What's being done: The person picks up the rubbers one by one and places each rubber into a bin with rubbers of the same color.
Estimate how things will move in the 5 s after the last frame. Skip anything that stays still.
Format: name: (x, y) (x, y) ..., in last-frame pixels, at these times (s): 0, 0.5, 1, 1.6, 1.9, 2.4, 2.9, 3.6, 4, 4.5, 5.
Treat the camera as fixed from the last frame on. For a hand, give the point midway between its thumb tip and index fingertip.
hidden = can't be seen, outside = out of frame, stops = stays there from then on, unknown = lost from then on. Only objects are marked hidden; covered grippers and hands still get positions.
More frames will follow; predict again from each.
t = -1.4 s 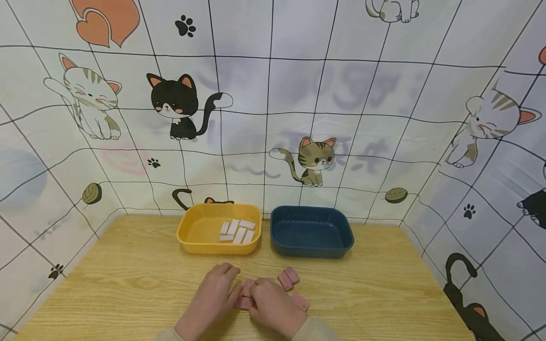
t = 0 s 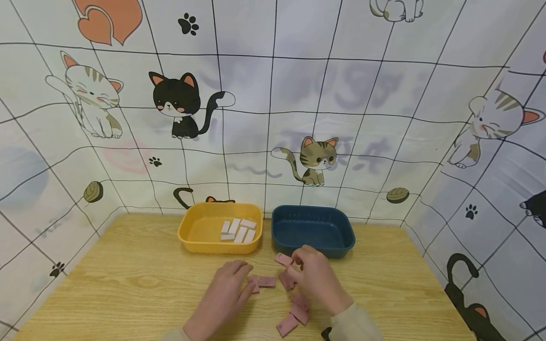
pink rubber: (284, 260) (289, 244) (290, 235) (286, 237) (285, 240) (286, 242) stops
left hand: (257, 276) (267, 276) (275, 276) (278, 278) (277, 279) (276, 278) (268, 272) (257, 267) (254, 265) (249, 265) (246, 267)
right hand: (295, 267) (299, 251) (299, 241) (292, 240) (291, 241) (295, 241) (297, 237) (285, 249) (276, 261) (266, 280) (260, 290)

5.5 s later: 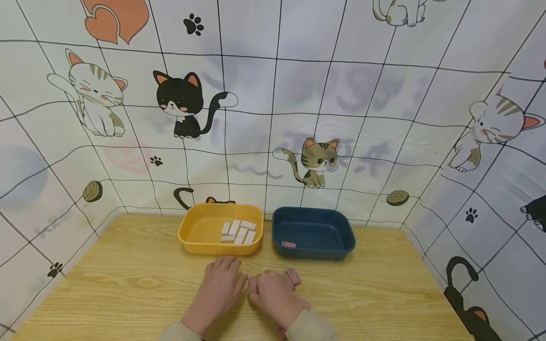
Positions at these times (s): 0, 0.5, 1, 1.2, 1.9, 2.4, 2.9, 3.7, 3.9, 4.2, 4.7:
pink rubber: (253, 284) (252, 283) (260, 279) (266, 275) (281, 262) (292, 253) (303, 240) (305, 237) (305, 239) stops
left hand: (245, 269) (245, 269) (247, 269) (248, 270) (257, 273) (268, 276) (277, 279) (283, 282) stops
right hand: (261, 290) (261, 292) (271, 290) (277, 286) (293, 272) (302, 262) (313, 249) (312, 243) stops

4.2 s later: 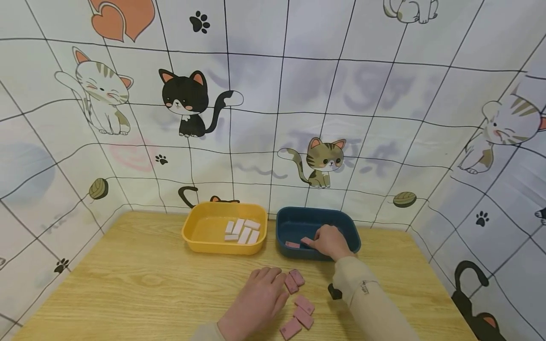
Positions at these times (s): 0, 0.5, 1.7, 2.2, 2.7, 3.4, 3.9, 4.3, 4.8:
left hand: (290, 285) (289, 285) (282, 273) (278, 269) (273, 265) (266, 264) (263, 266) (262, 269) (262, 274)
right hand: (313, 246) (315, 246) (307, 253) (302, 264) (295, 270) (287, 276) (284, 284) stops

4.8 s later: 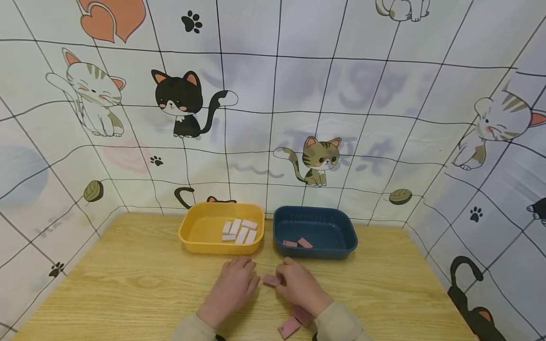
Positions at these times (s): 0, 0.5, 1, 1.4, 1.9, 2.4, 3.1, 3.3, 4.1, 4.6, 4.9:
pink rubber: (272, 280) (282, 268) (291, 256) (298, 247) (308, 239) (314, 236) (316, 237) (315, 237) (316, 240) stops
left hand: (259, 273) (265, 274) (270, 276) (274, 275) (281, 275) (286, 276) (295, 275) (298, 276) (305, 270) (300, 266) (297, 265)
right hand: (281, 284) (290, 274) (299, 264) (306, 255) (315, 247) (322, 243) (322, 242) (321, 241) (323, 240) (321, 237) (317, 237)

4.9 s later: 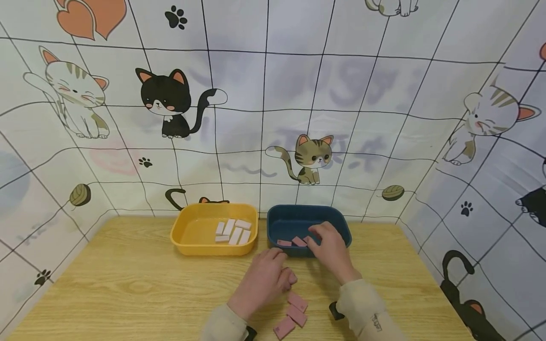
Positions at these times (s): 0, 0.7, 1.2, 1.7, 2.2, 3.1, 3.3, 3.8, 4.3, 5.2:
pink rubber: (283, 283) (283, 283) (283, 283) (283, 283) (282, 281) (282, 282) (283, 281) (289, 280) (296, 276) (312, 256)
left hand: (291, 265) (282, 263) (277, 264) (272, 267) (270, 269) (270, 271) (270, 271) (274, 275) (277, 277) (287, 278)
right hand: (311, 236) (297, 257) (297, 274) (294, 287) (294, 290) (292, 292) (294, 293) (299, 289) (306, 285) (323, 266)

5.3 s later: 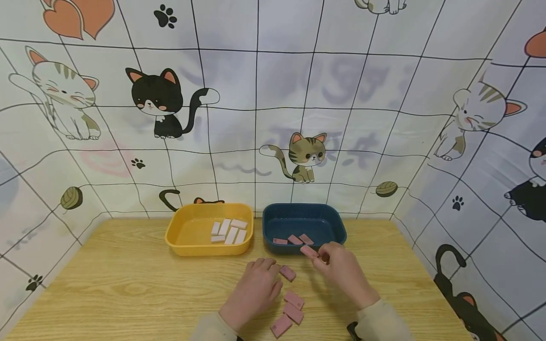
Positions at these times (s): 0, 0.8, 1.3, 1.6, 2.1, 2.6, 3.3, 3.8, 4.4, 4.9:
pink rubber: (309, 252) (318, 238) (318, 232) (316, 231) (316, 232) (315, 235) stops
left hand: (283, 276) (292, 278) (295, 276) (296, 275) (296, 276) (296, 277) (293, 278) (286, 273) (282, 269) (282, 266)
right hand: (320, 261) (329, 247) (328, 240) (327, 238) (325, 237) (322, 239) (324, 238) (321, 240) (310, 253) (302, 264)

